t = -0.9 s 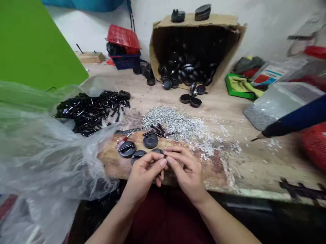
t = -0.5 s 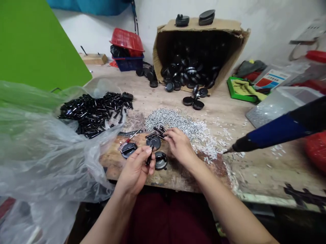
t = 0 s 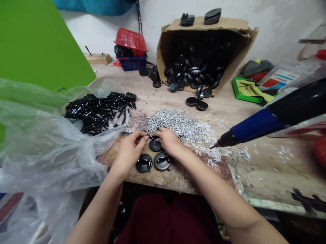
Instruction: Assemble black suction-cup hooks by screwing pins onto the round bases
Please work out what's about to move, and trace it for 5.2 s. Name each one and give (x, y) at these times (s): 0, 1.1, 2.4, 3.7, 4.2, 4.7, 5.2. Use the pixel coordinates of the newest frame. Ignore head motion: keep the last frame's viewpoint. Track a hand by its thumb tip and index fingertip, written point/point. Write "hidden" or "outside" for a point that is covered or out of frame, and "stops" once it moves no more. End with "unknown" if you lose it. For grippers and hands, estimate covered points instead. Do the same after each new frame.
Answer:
round black suction base: (162, 161) (194, 174) (194, 173) (194, 170) (197, 163) (197, 164) (202, 170)
round black suction base: (156, 144) (162, 160) stops
black hook pin: (162, 159) (191, 169) (190, 169) (175, 166) (190, 168) (190, 172) (196, 176)
black hook pin: (152, 137) (160, 159) stops
left hand: (150, 139)/(149, 140) (191, 167)/(191, 167) (191, 175)/(192, 175) (186, 168)/(185, 165) (175, 141)/(174, 142) (178, 141)/(177, 143) (196, 165)/(199, 163)
right hand: (158, 139)/(152, 138) (197, 175)/(196, 168) (201, 174)/(196, 165) (188, 182)/(195, 157) (200, 166)/(199, 154) (200, 167)/(198, 154) (203, 169)/(200, 155)

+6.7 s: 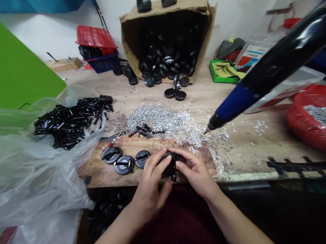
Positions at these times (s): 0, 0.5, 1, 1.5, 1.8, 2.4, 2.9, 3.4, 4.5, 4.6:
blue and black electric screwdriver: (257, 78) (257, 78) (257, 78) (257, 78) (257, 78) (257, 78) (257, 78) (257, 78) (255, 127) (293, 187)
round black suction base: (170, 165) (160, 166) (139, 157) (133, 159) (133, 161) (139, 161) (147, 166) (155, 167) (165, 172) (165, 171)
black hook pin: (174, 169) (162, 162) (134, 149) (128, 150) (128, 151) (135, 151) (142, 157) (152, 157) (164, 163) (163, 162)
left hand: (169, 178)/(172, 158) (165, 168)/(163, 152) (147, 156)/(143, 147) (141, 158)/(140, 148) (141, 159)/(141, 149) (149, 161)/(148, 151) (161, 169)/(149, 150) (168, 169)/(158, 152) (174, 172)/(172, 167) (174, 172)/(171, 169)
right hand: (175, 163)/(169, 150) (164, 164)/(162, 152) (155, 124)/(151, 125) (150, 123)/(150, 123) (146, 124)/(148, 119) (147, 153)/(146, 153) (151, 164)/(159, 161) (166, 157)/(161, 159) (193, 138)/(216, 112) (196, 166)/(229, 141)

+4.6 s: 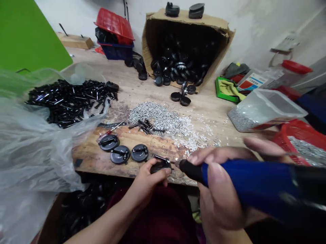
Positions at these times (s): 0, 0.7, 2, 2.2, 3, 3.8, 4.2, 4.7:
blue and black electric screwdriver: (280, 190) (267, 196) (257, 218) (257, 219) (257, 216) (246, 203) (249, 129) (266, 95)
round black suction base: (160, 167) (160, 167) (159, 167) (159, 167) (160, 167) (160, 171) (160, 171) (152, 183)
black hook pin: (160, 158) (159, 158) (160, 159) (159, 159) (160, 158) (162, 162) (162, 161) (152, 170)
left hand: (170, 169)/(166, 166) (170, 169)/(166, 162) (171, 167)/(166, 168) (171, 168)/(166, 168) (173, 169)/(167, 168) (173, 176)/(166, 173) (173, 175)/(167, 170) (162, 185)/(161, 177)
right hand: (206, 160)/(241, 142) (194, 168)/(234, 150) (189, 182)/(215, 172) (188, 183)/(214, 175) (186, 178)/(213, 172) (188, 177)/(216, 166) (213, 145)/(245, 121) (156, 169)/(151, 172)

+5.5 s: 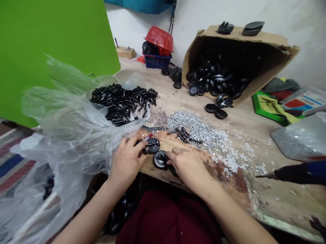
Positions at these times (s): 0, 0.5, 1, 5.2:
round black suction base: (152, 146) (156, 143) (124, 200) hidden
left hand: (147, 151)/(150, 146) (152, 149)/(152, 146) (112, 213)/(113, 210) (184, 149)/(183, 146)

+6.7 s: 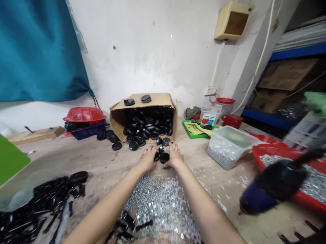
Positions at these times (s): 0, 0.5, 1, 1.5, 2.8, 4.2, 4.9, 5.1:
round black suction base: (157, 157) (158, 151) (157, 150) (154, 156) outside outside outside outside
round black suction base: (165, 157) (165, 151) (162, 148) (160, 156) outside outside outside outside
round black suction base: (160, 144) (157, 143) (158, 146) (153, 150) outside outside outside outside
round black suction base: (166, 142) (165, 143) (163, 145) (159, 150) outside stops
left hand: (154, 163)/(159, 147) (157, 157)/(162, 145) (159, 157)/(158, 140) (156, 149)/(156, 146) outside outside outside outside
right hand: (165, 168)/(170, 143) (164, 157)/(167, 138) (161, 156)/(161, 142) (158, 156)/(159, 146) outside/(181, 239) outside outside outside

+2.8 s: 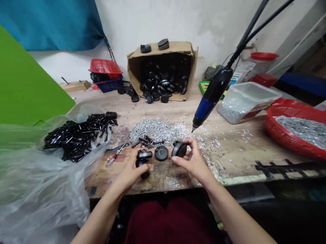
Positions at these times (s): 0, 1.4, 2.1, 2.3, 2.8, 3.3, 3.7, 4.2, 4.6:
round black suction base: (143, 169) (133, 180) (136, 178) (141, 177) (149, 174) (153, 171) stops
round black suction base: (179, 150) (161, 172) (168, 181) (171, 180) (169, 173) (167, 168) stops
round black suction base: (145, 155) (139, 164) (142, 157) (142, 157) (142, 157) (142, 157) hidden hidden hidden
left hand: (151, 164)/(147, 150) (136, 182)/(139, 157) (131, 166)/(140, 168) (137, 168)/(142, 169) (153, 183)/(152, 178) (152, 181)/(154, 175) (149, 150)/(150, 151) (163, 141)/(164, 143) (165, 140)/(165, 141)
right hand: (172, 158)/(182, 143) (158, 183)/(161, 159) (169, 165)/(167, 184) (171, 163)/(172, 179) (168, 166)/(167, 167) (167, 166)/(166, 160) (172, 148)/(169, 147) (183, 139)/(180, 142) (182, 146)/(180, 150)

